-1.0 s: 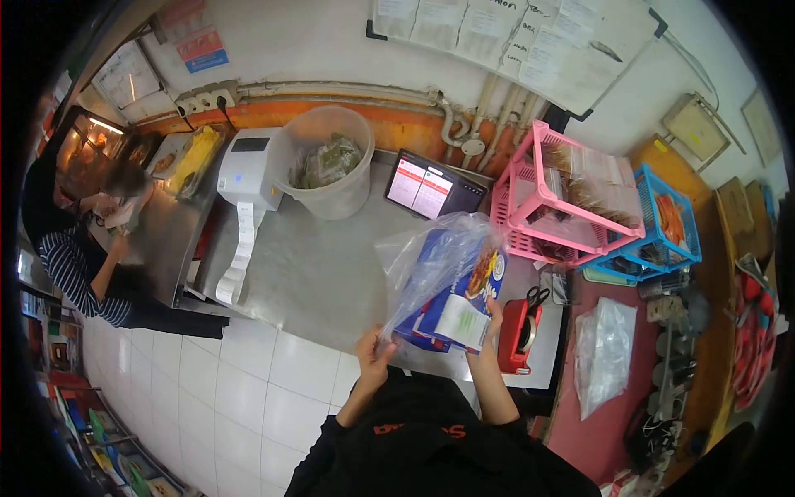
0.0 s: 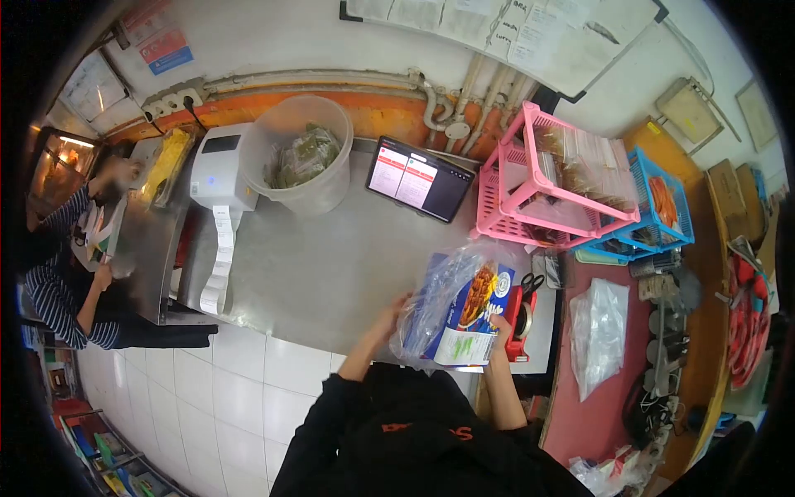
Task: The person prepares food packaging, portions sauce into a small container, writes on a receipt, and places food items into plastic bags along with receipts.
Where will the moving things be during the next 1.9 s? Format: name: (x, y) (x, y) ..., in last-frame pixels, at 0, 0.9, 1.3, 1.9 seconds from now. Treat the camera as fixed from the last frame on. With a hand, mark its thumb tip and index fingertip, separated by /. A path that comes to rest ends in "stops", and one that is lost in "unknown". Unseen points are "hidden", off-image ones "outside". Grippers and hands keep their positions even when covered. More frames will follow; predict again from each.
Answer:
blue printed food box: (470, 311) (433, 316) (433, 316) (434, 303)
clear plastic bag: (439, 298) (428, 314) (430, 318) (433, 310)
left hand: (402, 288)/(417, 290) (387, 336)/(393, 328) (399, 343)/(397, 340) (418, 345)/(404, 341)
right hand: (494, 313)/(479, 291) (463, 319)/(468, 302) (453, 346)/(456, 336) (454, 343)/(464, 333)

